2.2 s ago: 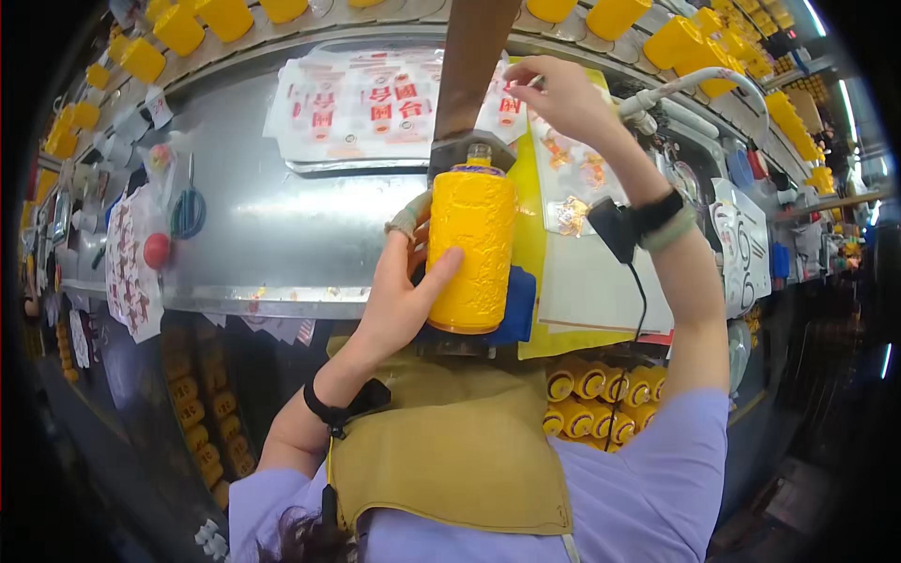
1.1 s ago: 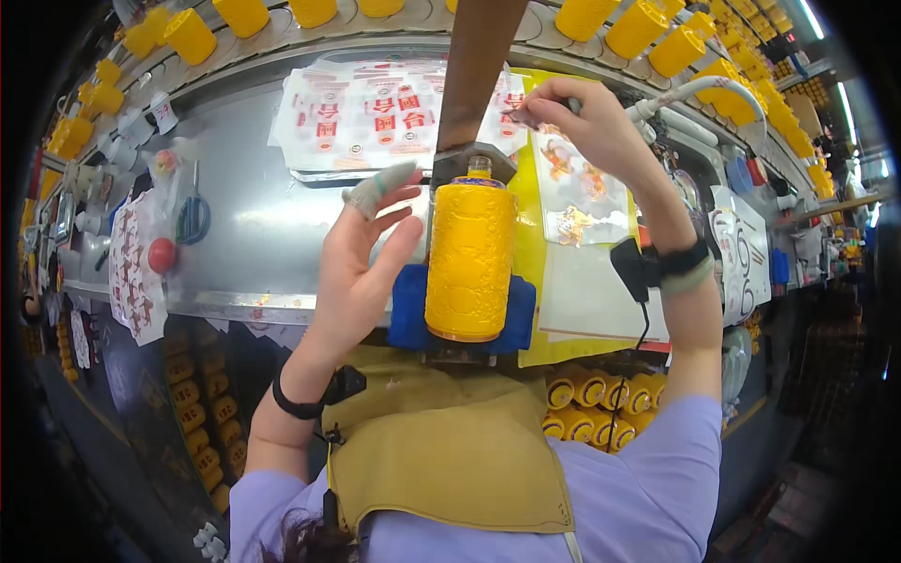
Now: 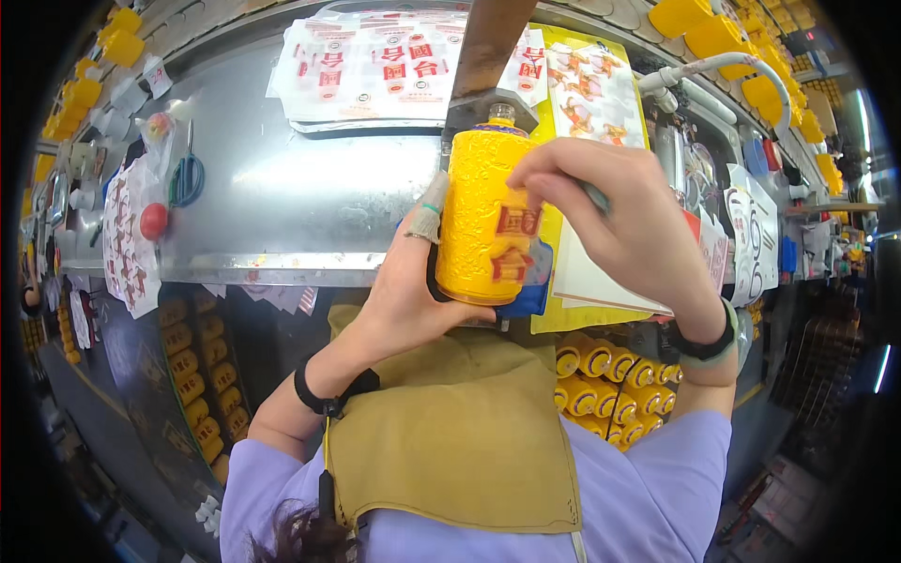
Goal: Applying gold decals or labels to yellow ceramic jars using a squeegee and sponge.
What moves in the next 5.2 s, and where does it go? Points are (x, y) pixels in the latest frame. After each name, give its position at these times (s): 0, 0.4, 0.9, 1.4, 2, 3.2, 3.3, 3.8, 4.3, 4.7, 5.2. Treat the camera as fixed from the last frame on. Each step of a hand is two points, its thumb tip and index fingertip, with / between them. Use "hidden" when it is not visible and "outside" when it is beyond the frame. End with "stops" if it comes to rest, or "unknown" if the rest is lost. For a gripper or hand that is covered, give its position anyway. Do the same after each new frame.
red Chinese character decal: (514, 239) (501, 206) (504, 207) (503, 205) (506, 206) (500, 206) (496, 205) (494, 208) (495, 214) (503, 211) (505, 212)
green and black squeegee: (594, 197) (566, 160) (571, 170) (569, 172) (576, 201) (564, 167) (562, 165) (573, 226) (566, 240) (564, 249) (566, 253)
left hand: (491, 300)/(443, 182) (501, 241)/(460, 164) (509, 243)/(467, 162) (479, 232)/(460, 153) (414, 225)/(411, 153) (512, 227)/(470, 153) (511, 228)/(469, 153) (485, 226)/(450, 151) (380, 197)/(368, 160) (372, 202)/(378, 171) (405, 260)/(395, 204)
right hand: (543, 182)/(534, 176) (530, 139)/(524, 128) (515, 152)/(532, 149) (505, 158)/(532, 152) (519, 184)/(542, 173) (504, 150)/(536, 159) (501, 150)/(536, 160) (527, 200)/(551, 193) (516, 237)/(537, 221) (529, 224)/(541, 221) (535, 225)/(545, 224)

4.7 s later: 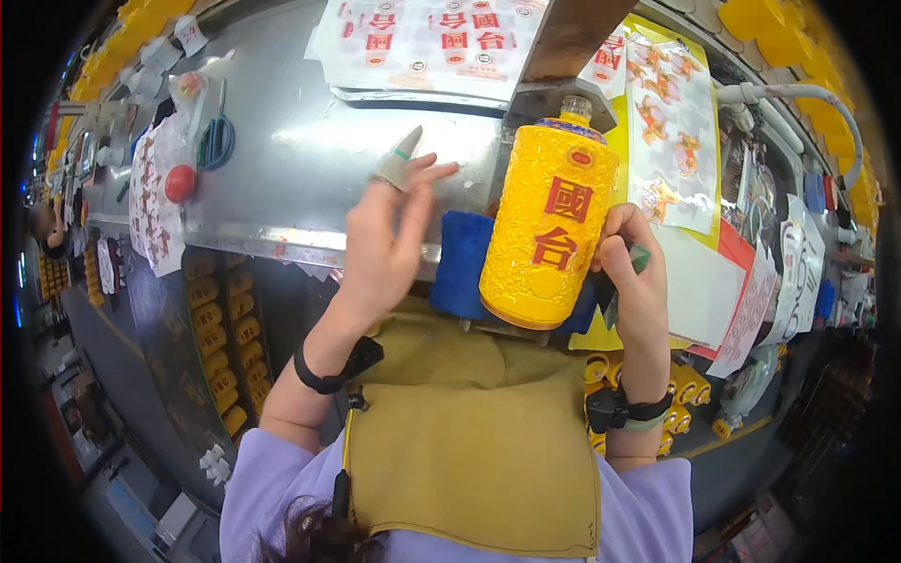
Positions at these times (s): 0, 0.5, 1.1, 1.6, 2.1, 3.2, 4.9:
green and black squeegee: (625, 274) (626, 278) (629, 263) (639, 220) (646, 196) (646, 196) (636, 237)
left hand: (418, 187)/(428, 151) (448, 256)/(445, 195) (563, 250)/(521, 139) (565, 257)/(521, 145) unknown
right hand: (593, 240)/(605, 237) (599, 241)/(609, 240) (572, 256)/(598, 238) (593, 166)/(615, 190) (583, 156)/(615, 182) (587, 154)/(612, 179) (581, 206)/(606, 210)

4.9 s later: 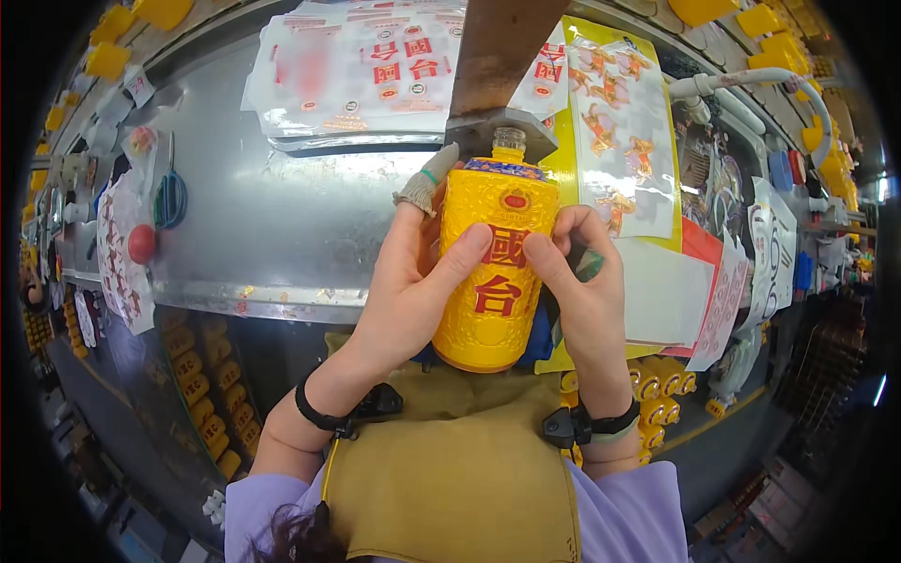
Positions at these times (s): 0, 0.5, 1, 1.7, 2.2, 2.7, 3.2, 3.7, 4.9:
green and black squeegee: (586, 265) (594, 243) (593, 238) (587, 236) (517, 203) (585, 232) (584, 241) stops
left hand: (486, 232)/(457, 156) (504, 252)/(458, 160) (509, 256)/(459, 161) (511, 254)/(459, 158) (513, 254)/(464, 161) (501, 232)/(463, 153) (491, 219)/(459, 147) (502, 247)/(456, 159) (494, 230)/(461, 158)
right hand: (523, 241)/(552, 238) (526, 216)/(559, 215) (526, 210)/(557, 212) (551, 201)/(564, 195) (564, 185)/(520, 156) (576, 194)/(574, 154) (518, 237)/(545, 176) (518, 247)/(547, 177) (523, 237)/(551, 176)

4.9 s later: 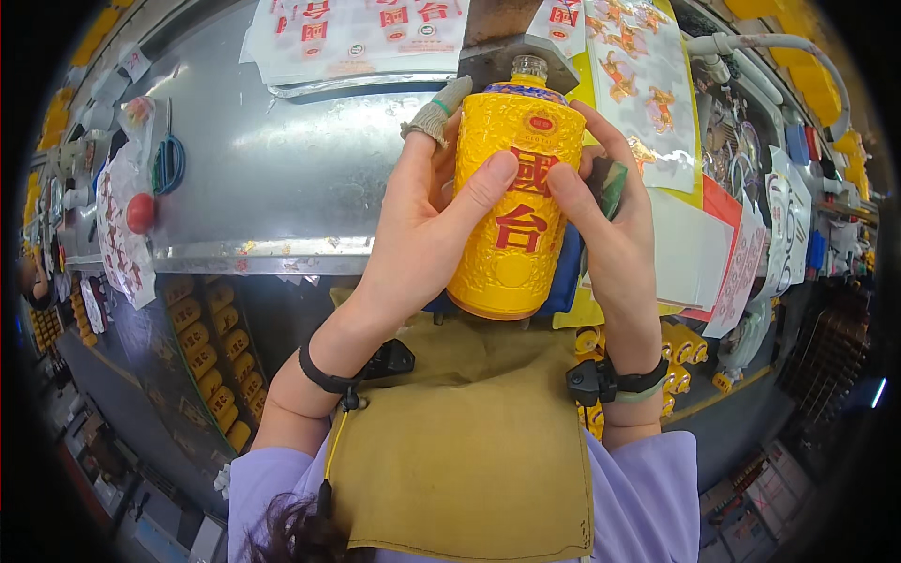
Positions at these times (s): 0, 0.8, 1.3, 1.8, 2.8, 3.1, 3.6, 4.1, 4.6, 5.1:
green and black squeegee: (607, 189) (609, 186) (551, 136) (628, 166) (605, 223) (591, 218) (596, 215) (597, 216) (632, 168) (547, 162)
left hand: (513, 162)/(474, 92) (511, 151)/(474, 86) (534, 182)/(472, 94) (504, 210)/(461, 122) (523, 237)/(470, 120) (508, 219)/(463, 120) (517, 230)/(464, 118) (522, 238)/(466, 117) (537, 247)/(480, 122) (537, 297)/(455, 139)
right hand: (544, 173)/(571, 114) (548, 166)/(568, 116) (596, 136)/(558, 86) (624, 146)/(625, 92) (564, 211)/(565, 153) (538, 225)/(556, 150) (546, 218)/(558, 152) (540, 246)/(559, 150) (646, 167)/(655, 82) (578, 235)/(553, 207)

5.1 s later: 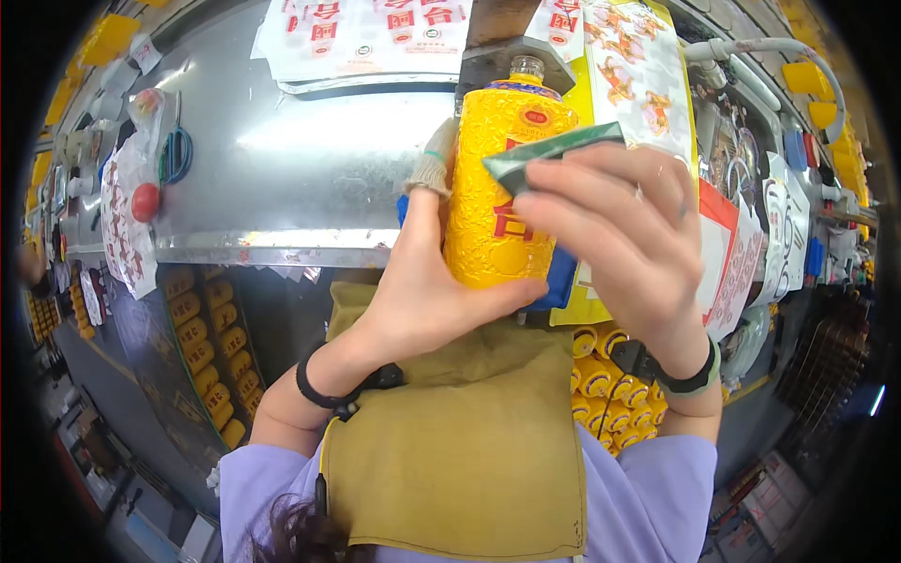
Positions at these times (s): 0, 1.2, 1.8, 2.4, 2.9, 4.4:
red Chinese character decal: (524, 183) (493, 173) (495, 174) (492, 175) (493, 173) (528, 181)
green and black squeegee: (546, 153) (596, 230) (597, 210) (596, 203) (551, 201) (597, 218)
left hand: (535, 288)/(460, 135) (497, 300)/(494, 205) (536, 227)/(478, 117) (530, 247)/(472, 121) (513, 305)/(464, 164) (501, 218)/(471, 118)
right hand: (575, 225)/(552, 195) (532, 230)/(567, 161) (535, 199)/(569, 140) (542, 204)/(575, 146) (599, 221)/(582, 211) (543, 217)/(572, 183)

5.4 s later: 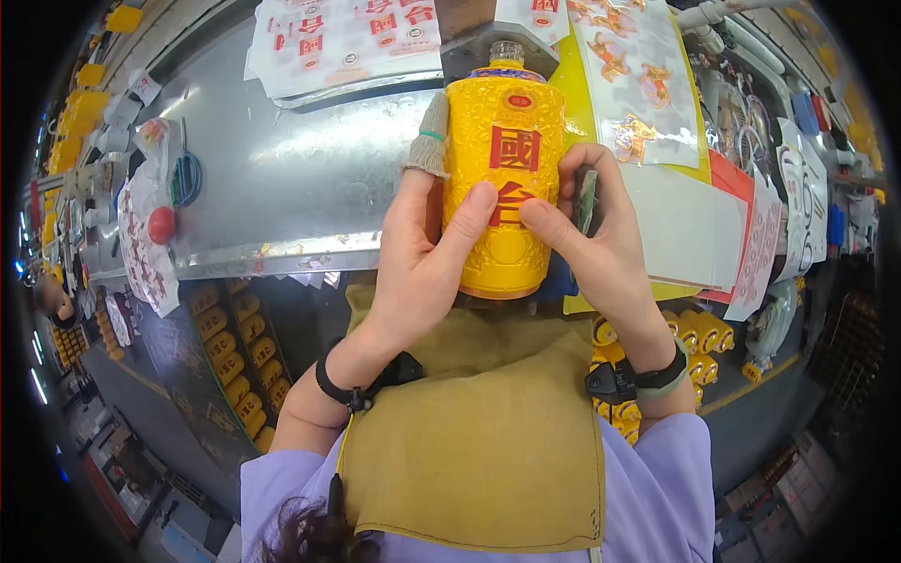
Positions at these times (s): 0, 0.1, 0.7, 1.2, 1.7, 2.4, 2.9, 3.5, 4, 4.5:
green and black squeegee: (586, 201) (587, 201) (559, 153) (525, 103) (602, 153) (598, 151) (599, 161) (597, 170) stops
left hand: (491, 187)/(478, 136) (485, 189)/(472, 131) (375, 157)/(447, 123) (369, 162)/(465, 146) (482, 131)/(461, 71) (489, 129)/(474, 70) (488, 234)/(487, 174) (528, 262)/(496, 174) (552, 265)/(495, 145) (558, 272)/(511, 146)
right hand: (521, 210)/(559, 172) (521, 211)/(558, 173) (511, 260)/(464, 234) (567, 118)/(549, 81) (527, 147)/(565, 119) (521, 143)/(560, 121) (525, 173)/(562, 120) (561, 146)/(565, 121) (571, 144)/(565, 122) (579, 142)/(568, 123)

